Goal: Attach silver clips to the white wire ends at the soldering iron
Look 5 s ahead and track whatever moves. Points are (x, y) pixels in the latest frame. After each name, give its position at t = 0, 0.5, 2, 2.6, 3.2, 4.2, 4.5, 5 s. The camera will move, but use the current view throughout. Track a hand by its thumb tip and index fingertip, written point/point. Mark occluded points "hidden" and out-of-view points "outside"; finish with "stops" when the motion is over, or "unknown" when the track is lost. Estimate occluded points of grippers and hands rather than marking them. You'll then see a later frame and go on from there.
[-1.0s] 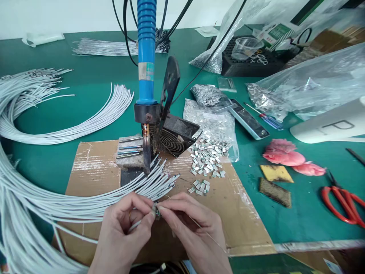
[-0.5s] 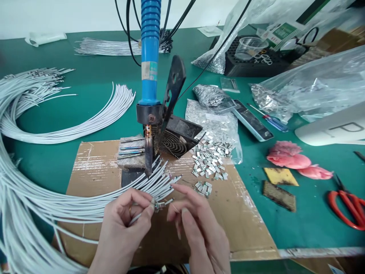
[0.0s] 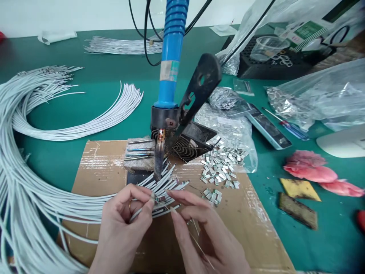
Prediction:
white wire with silver clip end: (137, 212) (136, 204) (138, 195) stops
thin solder wire: (201, 250) (198, 239) (202, 233) (202, 235) (202, 235) (202, 236) (200, 234) (200, 234)
left hand: (156, 201)/(150, 208) (155, 194)/(150, 200) (154, 181)/(150, 190) (152, 179)/(150, 188) (152, 180)/(149, 187) (153, 181)/(151, 190) (155, 182)/(152, 189) (156, 184)/(151, 190)
right hand: (176, 210)/(176, 223) (172, 199)/(174, 217) (171, 192)/(173, 207) (169, 192)/(171, 206) (170, 193)/(171, 206) (169, 192)/(169, 203) stops

